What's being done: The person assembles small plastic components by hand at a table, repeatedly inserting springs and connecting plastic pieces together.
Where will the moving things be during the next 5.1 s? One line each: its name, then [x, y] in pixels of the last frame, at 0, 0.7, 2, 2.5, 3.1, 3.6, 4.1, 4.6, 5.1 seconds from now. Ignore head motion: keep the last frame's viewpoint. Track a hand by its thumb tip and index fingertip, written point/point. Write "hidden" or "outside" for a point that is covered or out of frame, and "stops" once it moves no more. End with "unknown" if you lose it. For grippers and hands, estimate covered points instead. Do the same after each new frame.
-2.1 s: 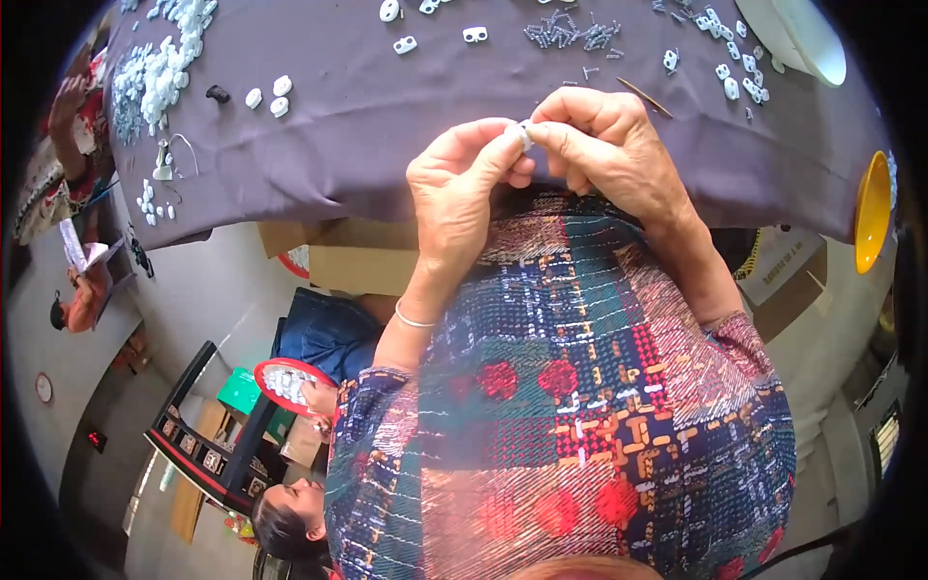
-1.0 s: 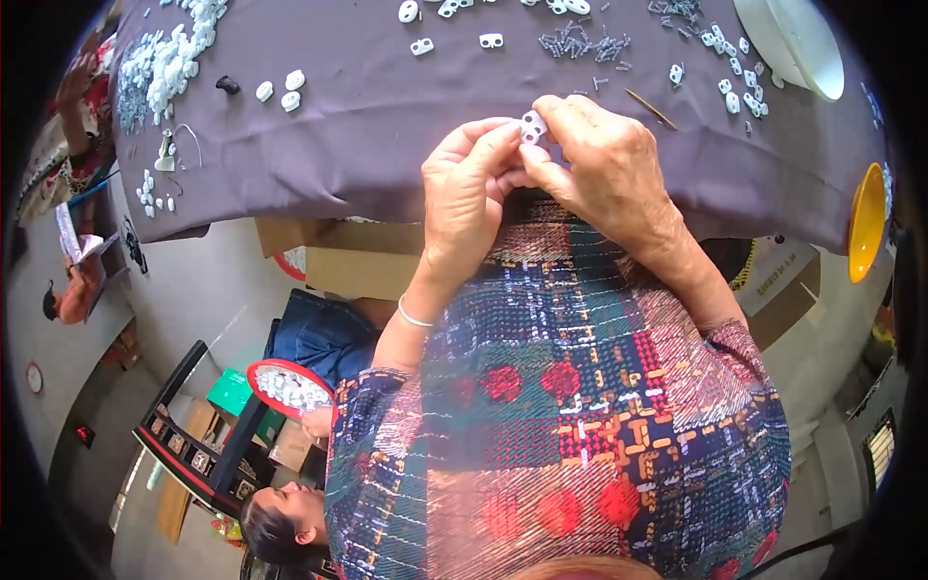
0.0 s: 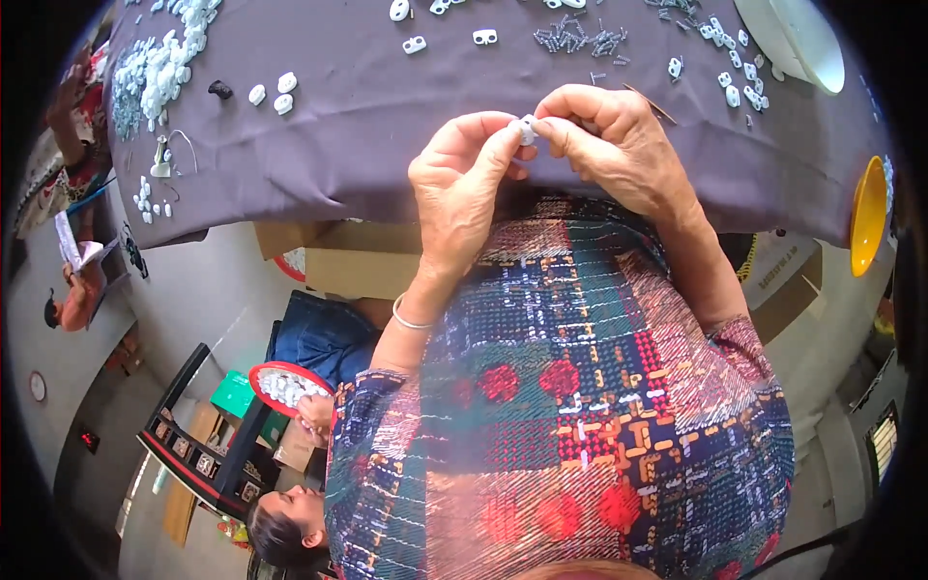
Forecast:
white oval cord-lock housing: [525, 133] [520, 133] [517, 129] [516, 130] hidden hidden [317, 65] stops
white two-hole plastic insert: [415, 45] [415, 45] [415, 45] [415, 45] [415, 45] [415, 45] [447, 49] [541, 99] [555, 106]
left hand: [513, 128]/[516, 120] [509, 132]/[509, 125] [491, 119]/[503, 116] [498, 125]/[507, 120] [495, 119]/[501, 113] [343, 69]/[334, 60] [443, 58]/[434, 49] [513, 104]/[519, 92] [530, 114]/[536, 102]
right hand: [538, 125]/[538, 126] [530, 130]/[530, 136] [523, 138]/[536, 118] [524, 140]/[535, 128] [520, 142]/[530, 133] [557, 97]/[556, 63] [557, 102]/[557, 78] [544, 109]/[536, 95] [554, 116]/[546, 105]

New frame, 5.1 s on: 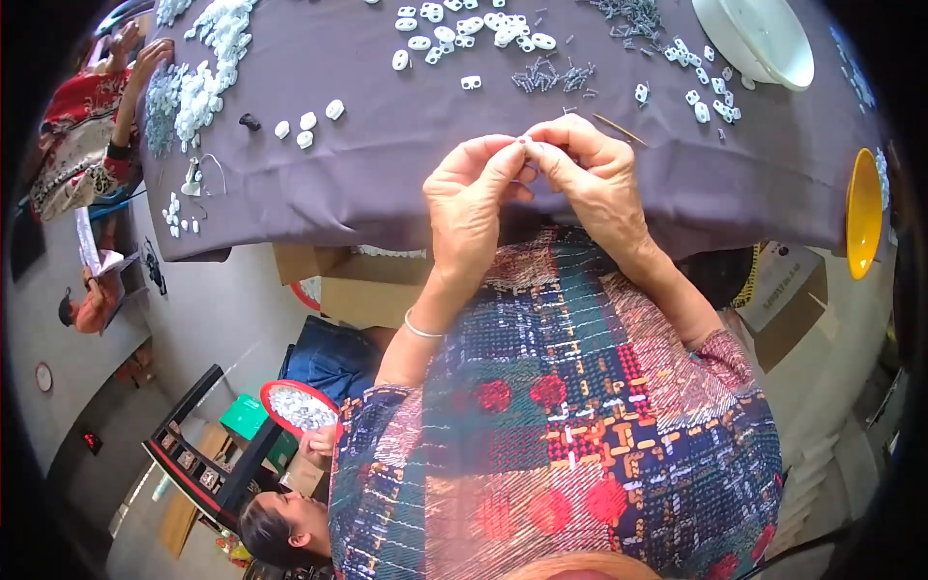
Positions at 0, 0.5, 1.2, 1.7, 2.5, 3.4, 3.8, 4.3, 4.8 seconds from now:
white two-hole plastic insert: [523, 141] [522, 148] [518, 148] [595, 124] [581, 131] [521, 165] [520, 170] [525, 156] [523, 154]
left hand: [511, 150]/[517, 139] [502, 144]/[521, 149] [510, 155]/[503, 145] [543, 144]/[529, 132] [506, 111]/[498, 105] [513, 176]/[504, 144] [508, 180]/[501, 152] [513, 172]/[505, 144] [512, 165]/[518, 159]
right hand: [532, 150]/[527, 142] [546, 154]/[542, 144] [532, 161]/[528, 153] [598, 131]/[591, 123] [581, 140]/[578, 132] [534, 167]/[528, 163] [528, 170]/[525, 168] [534, 153]/[526, 158] [532, 154]/[525, 158]

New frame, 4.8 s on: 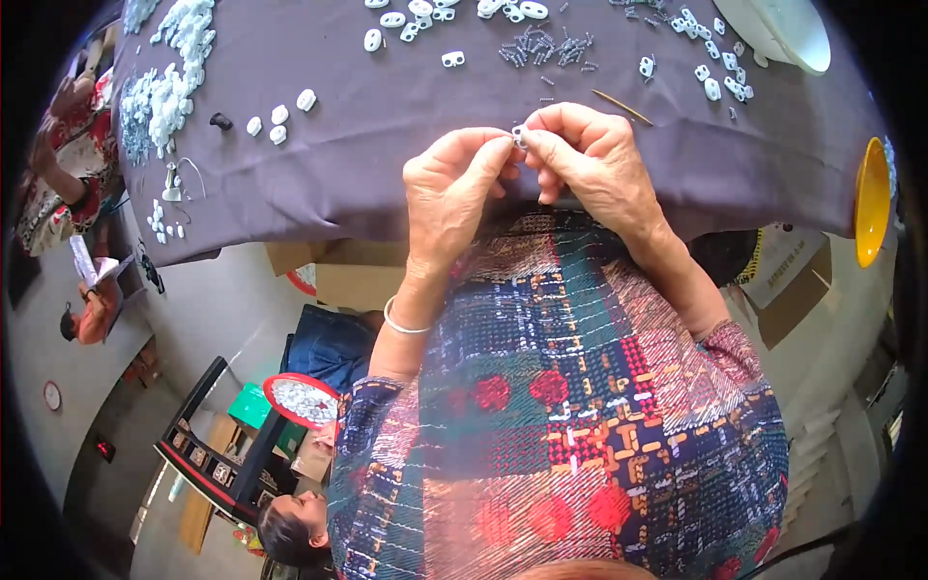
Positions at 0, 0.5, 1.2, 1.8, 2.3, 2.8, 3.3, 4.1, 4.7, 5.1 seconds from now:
left hand: [507, 146]/[513, 139] [504, 138]/[511, 135] [503, 129]/[512, 127] [515, 130]/[521, 133] [519, 130]/[520, 129] [523, 96]/[525, 95] [577, 72]/[538, 45] [617, 96]/[560, 28] [608, 110]/[564, 47] [600, 94]/[565, 46]
right hand: [528, 133]/[520, 137] [527, 131]/[521, 133] [529, 120]/[524, 126] [533, 124]/[528, 130] [538, 124]/[531, 126] [574, 80]/[566, 71] [600, 9]/outside outside outside outside

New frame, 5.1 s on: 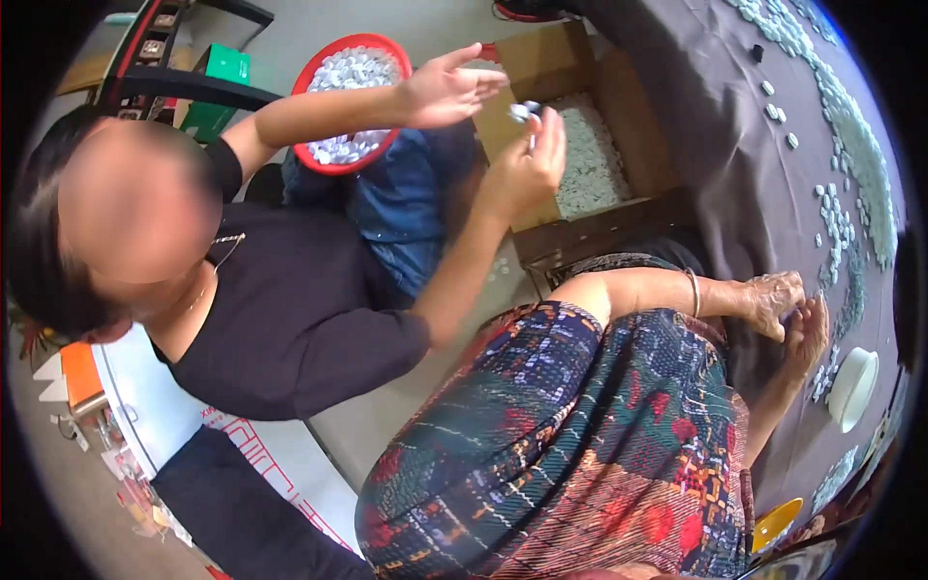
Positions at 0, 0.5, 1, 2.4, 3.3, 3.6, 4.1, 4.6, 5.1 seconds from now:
white oval cord-lock housing: [819, 190] [819, 190] [819, 190] hidden [818, 272] [816, 274] [820, 279] [828, 289] [825, 292]
left hand: [776, 337]/[793, 307] [773, 330]/[792, 297] [764, 329]/[790, 298] [796, 260]/[808, 260] [787, 269]/[800, 265] [787, 262]/[800, 248] [802, 269]/[800, 256] [811, 270]/[807, 270] [807, 278]/[803, 276]
right hand: [816, 302]/[813, 294] [813, 291]/[812, 283] [804, 286]/[807, 278] [820, 309]/[816, 304] [818, 307]/[813, 299] [819, 307]/[813, 299] [818, 303]/[812, 297] [820, 305]/[815, 299] [812, 300]/[808, 296]

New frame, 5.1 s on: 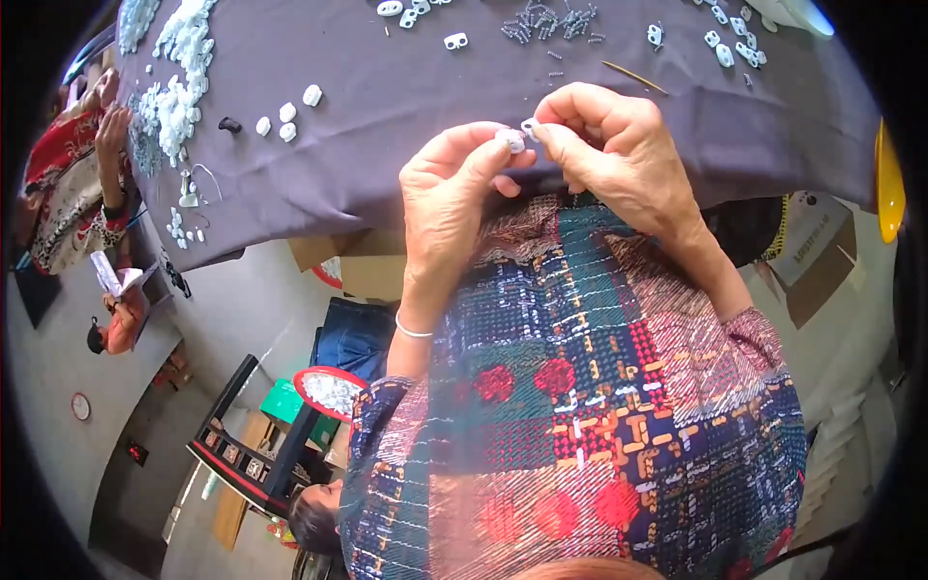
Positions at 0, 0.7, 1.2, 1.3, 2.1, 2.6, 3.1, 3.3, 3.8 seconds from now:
white two-hole plastic insert: [531, 129] [525, 128] [521, 128] [519, 130] [516, 124] [511, 113] [513, 117] [517, 118] [510, 111]
white oval cord-lock housing: [510, 141] [510, 137] [515, 138] [514, 139] [511, 131] [508, 122] [509, 124] [515, 125] [508, 117]
left hand: [498, 143]/[504, 129] [502, 139]/[505, 128] [503, 138]/[508, 128] [502, 138]/[508, 129] [505, 131]/[507, 122] [496, 123]/[501, 114] stops
right hand: [542, 128]/[539, 124] [536, 126]/[533, 123] [530, 127]/[528, 128] [529, 129]/[527, 131] [524, 122]/[520, 128] [518, 117]/[512, 116] [525, 116]/[520, 118] [525, 120]/[523, 123] [520, 117]/[514, 117]

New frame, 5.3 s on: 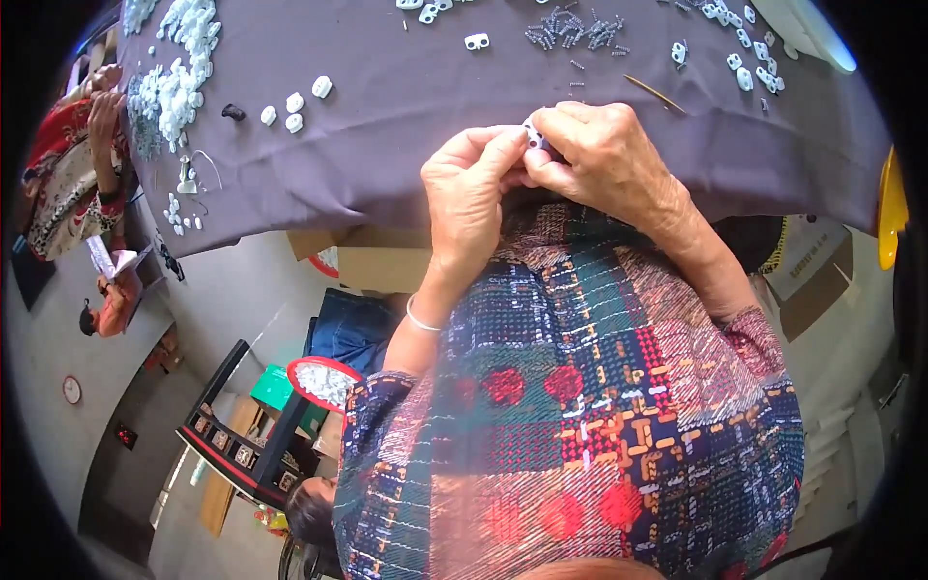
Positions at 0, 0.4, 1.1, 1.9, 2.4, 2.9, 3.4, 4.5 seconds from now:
white oval cord-lock housing: [532, 136] [529, 138] [524, 132] [514, 146] [321, 115] [308, 119] stops
white two-hole plastic insert: [476, 42] [476, 42] [476, 42] [476, 42] [476, 42] [476, 46] [504, 107] [544, 152]
left hand: [510, 130]/[520, 131] [511, 140]/[518, 133] [495, 127]/[506, 125] [491, 136]/[497, 140] [335, 113]/[319, 110] [472, 52]/[461, 39] [500, 114]/[489, 106] [528, 154]/[528, 137]
right hand: [537, 149]/[549, 135] [533, 152]/[545, 138] [529, 147]/[531, 125] [523, 158]/[521, 139] [472, 464]/[426, 502] [586, 549]/outside [596, 102]/[590, 86] [557, 160]/[552, 157]

